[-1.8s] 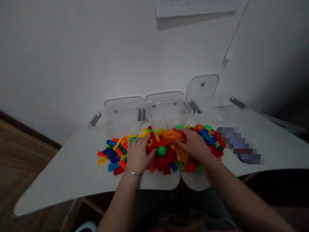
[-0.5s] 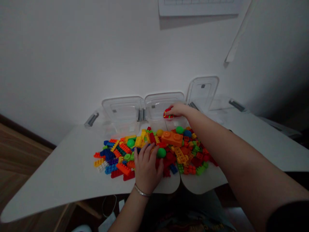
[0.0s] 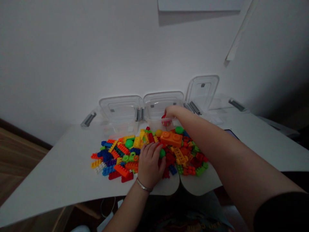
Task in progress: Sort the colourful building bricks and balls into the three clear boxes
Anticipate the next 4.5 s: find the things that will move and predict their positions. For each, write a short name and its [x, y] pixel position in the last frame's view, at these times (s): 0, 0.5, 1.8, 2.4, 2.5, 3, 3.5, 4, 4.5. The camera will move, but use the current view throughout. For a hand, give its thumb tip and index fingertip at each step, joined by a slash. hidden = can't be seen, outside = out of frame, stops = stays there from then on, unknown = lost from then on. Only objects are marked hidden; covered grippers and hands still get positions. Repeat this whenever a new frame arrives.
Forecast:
green ball: [180, 130] [180, 130] [179, 107] [174, 114] [174, 114] [176, 116] [182, 120] stops
green ball: [162, 153] [161, 154] [162, 154] [162, 153] [162, 153] [161, 151] [160, 150] [166, 143] [181, 95]
left hand: [162, 157]/[164, 145] [158, 156]/[159, 145] [161, 157]/[164, 147] [161, 157]/[163, 148] [161, 157]/[163, 148] [161, 156]/[160, 146] [158, 155]/[158, 147] [158, 159]/[162, 148] [160, 158]/[165, 155]
right hand: [164, 119]/[165, 117] [183, 125]/[181, 123] [178, 110]/[179, 103] [172, 115]/[173, 113] [172, 115]/[173, 113] [167, 126]/[164, 120] [161, 155]/[157, 146] [166, 147]/[165, 137] [179, 99]/[180, 90]

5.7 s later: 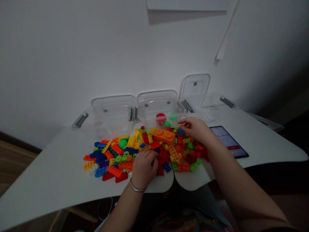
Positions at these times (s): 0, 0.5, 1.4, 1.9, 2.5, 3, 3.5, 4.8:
blue ball: [181, 131] [181, 131] [173, 99] [171, 107] [173, 120] stops
large orange brick: [165, 136] [165, 136] [165, 136] [165, 136] [163, 135] [186, 127] hidden [180, 131]
yellow ball: [153, 131] [153, 131] [153, 131] [153, 131] [153, 131] [153, 131] [153, 131] [165, 99]
right hand: [181, 127]/[178, 124] [184, 134]/[176, 128] [171, 102]/[173, 93] [169, 108]/[168, 102] [164, 140]/[165, 130] [186, 130]/[188, 125] [167, 132]/[164, 127] [165, 103]/[165, 95]

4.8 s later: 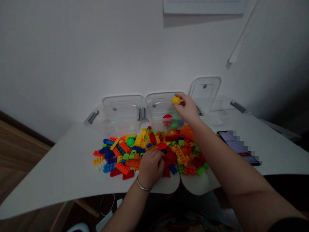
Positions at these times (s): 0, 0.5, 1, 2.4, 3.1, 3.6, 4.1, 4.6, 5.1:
yellow ball: [176, 101] [168, 113] [165, 127] stops
green ball: [130, 142] [130, 142] [130, 142] [130, 142] [131, 141] [134, 135] [162, 145] [183, 103] [178, 112]
left hand: [161, 158]/[165, 159] [161, 159]/[165, 159] [160, 158]/[165, 158] [132, 142]/[129, 139] [133, 145]/[133, 139] [137, 138]/[134, 131] [161, 149]/[159, 139] [161, 152]/[164, 146] [160, 152]/[164, 146]
right hand: [174, 104]/[174, 96] [167, 112]/[169, 108] [170, 128]/[168, 125] [175, 140]/[172, 138] [174, 140]/[172, 139] [174, 140]/[172, 136] [165, 148]/[160, 138] [180, 105]/[183, 101] [177, 109]/[179, 106]

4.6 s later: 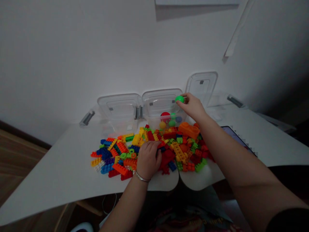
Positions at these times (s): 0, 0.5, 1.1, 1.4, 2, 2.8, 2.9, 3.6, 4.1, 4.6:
green ball: [180, 100] [175, 109] [172, 115] stops
orange ball: [183, 148] [183, 148] [183, 148] [183, 148] [183, 148] [184, 148] [184, 148] [187, 141] [181, 100] hidden
right hand: [177, 102]/[180, 98] [174, 107]/[176, 104] [184, 138]/[178, 138] [185, 149]/[180, 148] [186, 151]/[182, 147] [186, 153]/[183, 145] [186, 153]/[183, 145] [187, 144]/[187, 136] [179, 104]/[183, 95] [172, 109]/[172, 104]

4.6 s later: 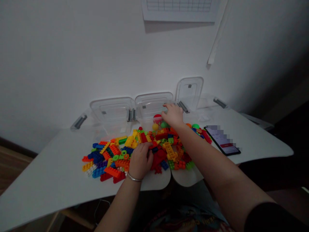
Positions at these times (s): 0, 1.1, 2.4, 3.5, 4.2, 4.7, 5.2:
large orange brick: [179, 130] [179, 130] [179, 130] [179, 130] [178, 130] [157, 136] [156, 137]
green ball: [196, 127] [196, 126] [198, 111] [169, 122] stops
right hand: [164, 112]/[163, 106] [195, 126]/[196, 125] [194, 111]/[201, 108] [165, 110]/[166, 100] [180, 133]/[182, 127] [161, 139]/[159, 130] [183, 125]/[183, 123]

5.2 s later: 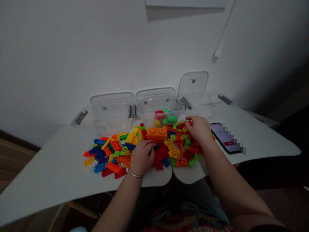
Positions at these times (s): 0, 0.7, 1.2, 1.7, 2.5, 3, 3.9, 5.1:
orange ball: [190, 123] [190, 124] [188, 124] [194, 119] [181, 94] [157, 109] [154, 113] [154, 113]
long blue brick: [198, 132] [198, 132] [198, 132] [198, 132] [198, 132] [198, 132] [195, 128] [190, 127]
right hand: [185, 122]/[185, 120] [188, 123]/[192, 120] [187, 125]/[190, 123] [192, 118]/[194, 118] [177, 96]/[182, 88] [155, 108]/[158, 102] [190, 124]/[189, 120] [187, 130]/[189, 127]

